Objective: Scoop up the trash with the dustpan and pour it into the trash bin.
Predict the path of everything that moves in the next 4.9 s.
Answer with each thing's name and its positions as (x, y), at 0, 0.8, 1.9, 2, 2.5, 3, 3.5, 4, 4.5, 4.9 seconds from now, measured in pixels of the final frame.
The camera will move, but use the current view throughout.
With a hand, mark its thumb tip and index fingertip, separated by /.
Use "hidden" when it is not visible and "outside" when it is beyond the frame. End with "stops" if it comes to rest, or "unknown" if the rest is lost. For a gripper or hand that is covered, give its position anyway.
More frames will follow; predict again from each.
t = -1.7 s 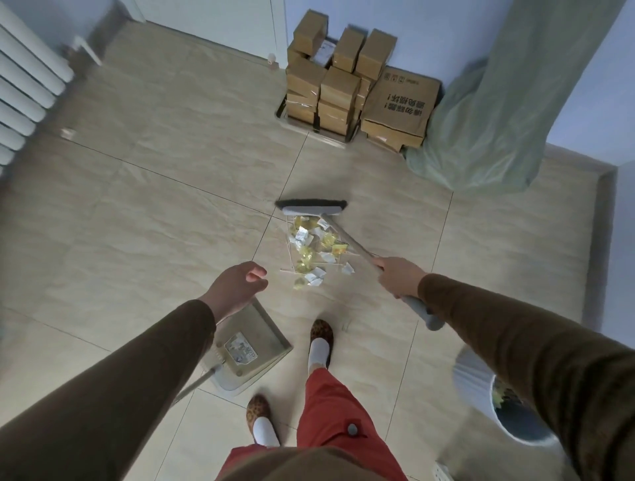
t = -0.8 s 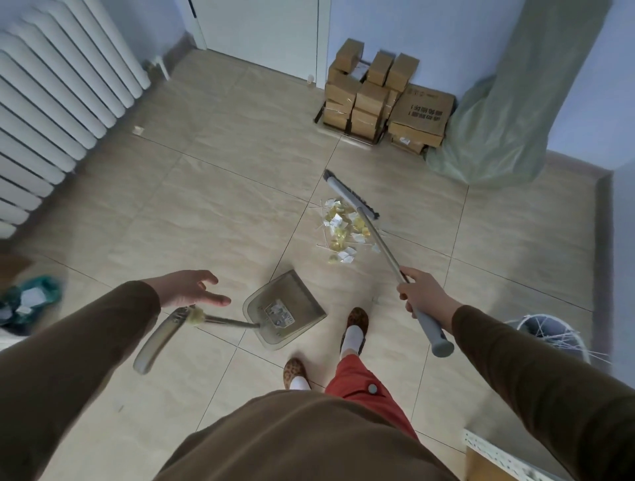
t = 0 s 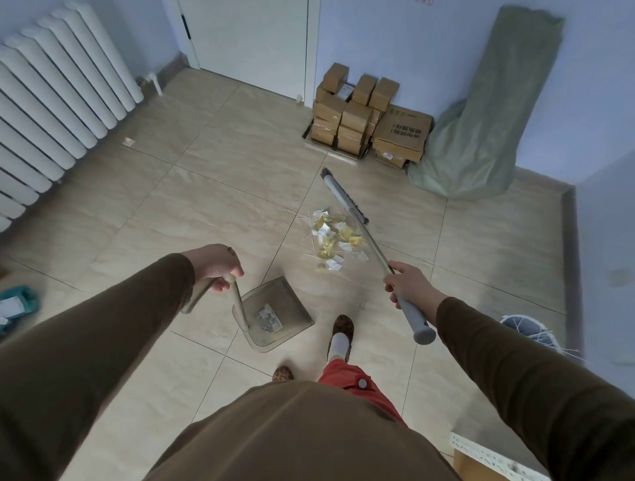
gray broom: (369, 241) (407, 203) (422, 192) (427, 196) (394, 229) (392, 220) (396, 239) (408, 223) (344, 192) (331, 200)
long-handled dustpan: (268, 315) (331, 227) (341, 211) (341, 212) (348, 216) (344, 219) (340, 226) (339, 221) (330, 238) (330, 231)
pile of paper scraps and peels: (333, 240) (333, 240) (333, 240) (333, 240) (341, 246) (317, 253) (318, 255) (319, 249) (304, 281) (303, 281)
left hand: (239, 275)/(236, 276) (296, 195)/(298, 198) (309, 176)/(308, 179) (310, 175)/(310, 179) (330, 167)/(326, 170) (322, 178)/(315, 179) (295, 196)/(295, 195) (275, 222)/(281, 220) (271, 226)/(275, 225) (272, 223)/(276, 222)
right hand: (390, 280)/(387, 263) (420, 235)/(417, 224) (485, 214)/(469, 209) (481, 226)/(466, 222) (407, 252)/(402, 250) (413, 246)/(407, 240) (425, 269)/(418, 263) (427, 253)/(423, 248) (374, 217)/(363, 210) (379, 207)/(359, 206)

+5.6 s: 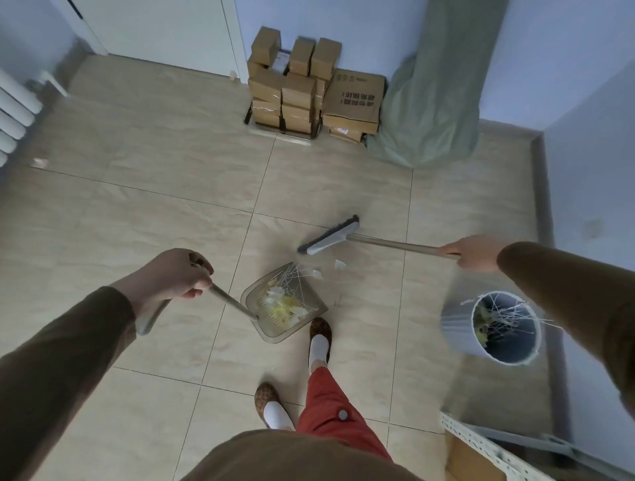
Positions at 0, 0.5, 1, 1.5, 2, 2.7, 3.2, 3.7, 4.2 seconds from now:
gray broom: (382, 242) (372, 282) (345, 322) (316, 334) (335, 362) (441, 367) (508, 431) (520, 449) (531, 455)
long-handled dustpan: (279, 304) (277, 306) (266, 316) (263, 325) (269, 329) (334, 291) (398, 310) (387, 287) (409, 307)
pile of paper scraps and peels: (284, 303) (280, 306) (270, 317) (268, 325) (272, 334) (345, 295) (406, 317) (396, 290) (420, 310)
left hand: (201, 285)/(207, 280) (223, 278)/(228, 279) (221, 272)/(220, 271) (221, 295)/(215, 292) (211, 303)/(221, 297) (271, 299)/(282, 285) (332, 306)/(346, 294) (350, 265)/(346, 253) (360, 294)/(371, 280)
right hand: (468, 257)/(436, 247) (384, 313)/(384, 304) (385, 355)/(376, 340) (336, 370)/(334, 361) (371, 405)/(365, 386) (478, 428)/(471, 404) outside/(538, 472) outside outside

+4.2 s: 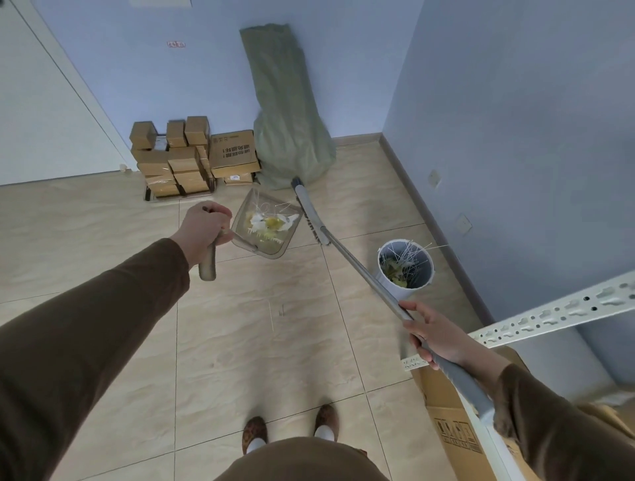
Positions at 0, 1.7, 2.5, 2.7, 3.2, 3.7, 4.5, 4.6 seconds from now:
gray broom: (367, 277) (455, 362) (458, 361) (459, 356) (458, 342) (435, 358) (402, 366) (397, 363)
long-handled dustpan: (264, 226) (423, 223) (373, 204) (349, 203) (312, 234) (307, 250) stops
pile of paper scraps and peels: (270, 224) (400, 267) stops
left hand: (226, 227)/(232, 218) (319, 292)/(339, 293) (311, 252)/(325, 259) (300, 246)/(314, 250) (281, 245)/(293, 249) stops
right hand: (404, 323)/(397, 306) (476, 455)/(477, 425) (483, 434)/(484, 398) (488, 436)/(489, 401) (498, 422)/(494, 384) (472, 447)/(471, 411) (438, 430)/(430, 402) (433, 430)/(426, 399)

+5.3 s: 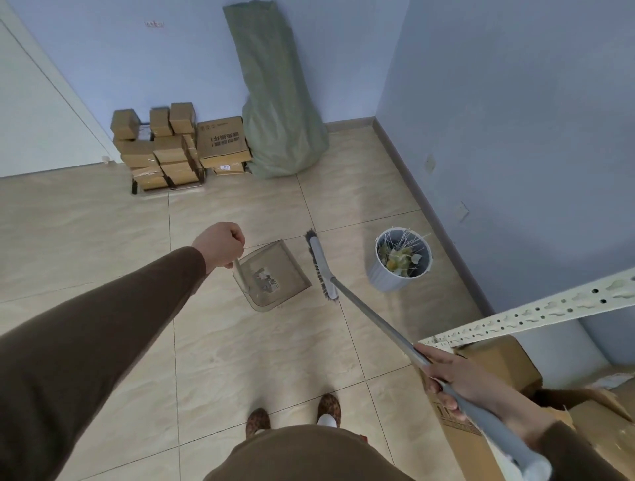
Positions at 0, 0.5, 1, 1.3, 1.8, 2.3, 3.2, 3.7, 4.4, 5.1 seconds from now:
gray broom: (377, 319) (366, 293) (361, 266) (347, 249) (341, 235) (340, 223) (336, 200) (313, 209) (303, 236) (352, 235)
long-handled dustpan: (268, 277) (266, 285) (269, 270) (254, 252) (249, 240) (240, 244) (249, 224) (238, 243) (235, 251) (270, 237)
left hand: (234, 246)/(241, 249) (220, 253)/(230, 251) (207, 229)/(210, 220) (200, 205)/(203, 198) (183, 210)/(181, 194) (166, 204)/(169, 199) (193, 199)/(191, 200) (184, 219)/(185, 220) (195, 231)/(192, 231) (223, 241)/(235, 235)
right hand: (427, 368)/(412, 345) (397, 300)/(383, 297) (382, 264)/(370, 264) (375, 246)/(364, 249) (372, 230)/(361, 232) (365, 216)/(356, 219) (359, 198)/(350, 199) (330, 218)/(321, 221) (322, 242)/(312, 244) (374, 257)/(365, 246)

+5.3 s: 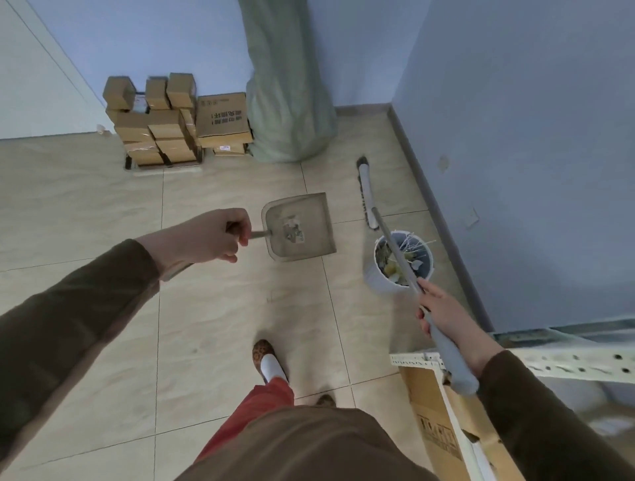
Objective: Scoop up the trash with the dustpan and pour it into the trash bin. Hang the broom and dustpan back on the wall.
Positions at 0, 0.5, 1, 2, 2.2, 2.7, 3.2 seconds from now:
gray broom: (397, 254) (471, 291) (482, 311) (443, 211) (413, 160) (407, 63) outside
long-handled dustpan: (295, 228) (411, 230) (434, 247) (364, 151) (338, 130) (322, 107) (385, 51)
left hand: (230, 248)/(244, 241) (285, 325)/(312, 331) (276, 342)/(301, 342) (270, 194)/(283, 198) (274, 128)/(294, 134) outside outside
right hand: (418, 297)/(413, 278) (479, 336)/(479, 315) (489, 349)/(484, 333) (455, 233)/(449, 228) (427, 165)/(426, 168) (445, 0)/(427, 22) outside

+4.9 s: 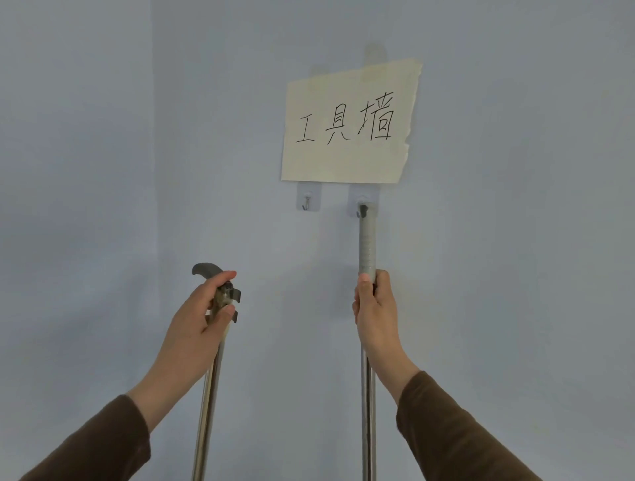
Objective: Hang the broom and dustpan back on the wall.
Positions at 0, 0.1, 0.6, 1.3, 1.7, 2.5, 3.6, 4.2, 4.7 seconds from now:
gray broom: (368, 342) (362, 337) (343, 332) (341, 334) (338, 334) (340, 341) (342, 326) stops
long-handled dustpan: (211, 382) (216, 375) (235, 352) (242, 347) (237, 344) (252, 342) (282, 331) (283, 335) (286, 340)
left hand: (229, 305)/(236, 274) (237, 297)/(243, 265) (252, 282)/(256, 245) (260, 280)/(263, 245) (255, 272)/(246, 233) (273, 256)/(264, 223) (308, 253)/(305, 244) (307, 262)/(305, 254) (316, 276)/(313, 263)
right hand: (364, 272)/(358, 285) (359, 269)/(350, 281) (352, 267)/(341, 271) (348, 275)/(336, 279) (342, 278)/(338, 285) (343, 282)/(360, 306) (289, 280)/(291, 283) (287, 286)/(289, 290) (292, 301)/(297, 299)

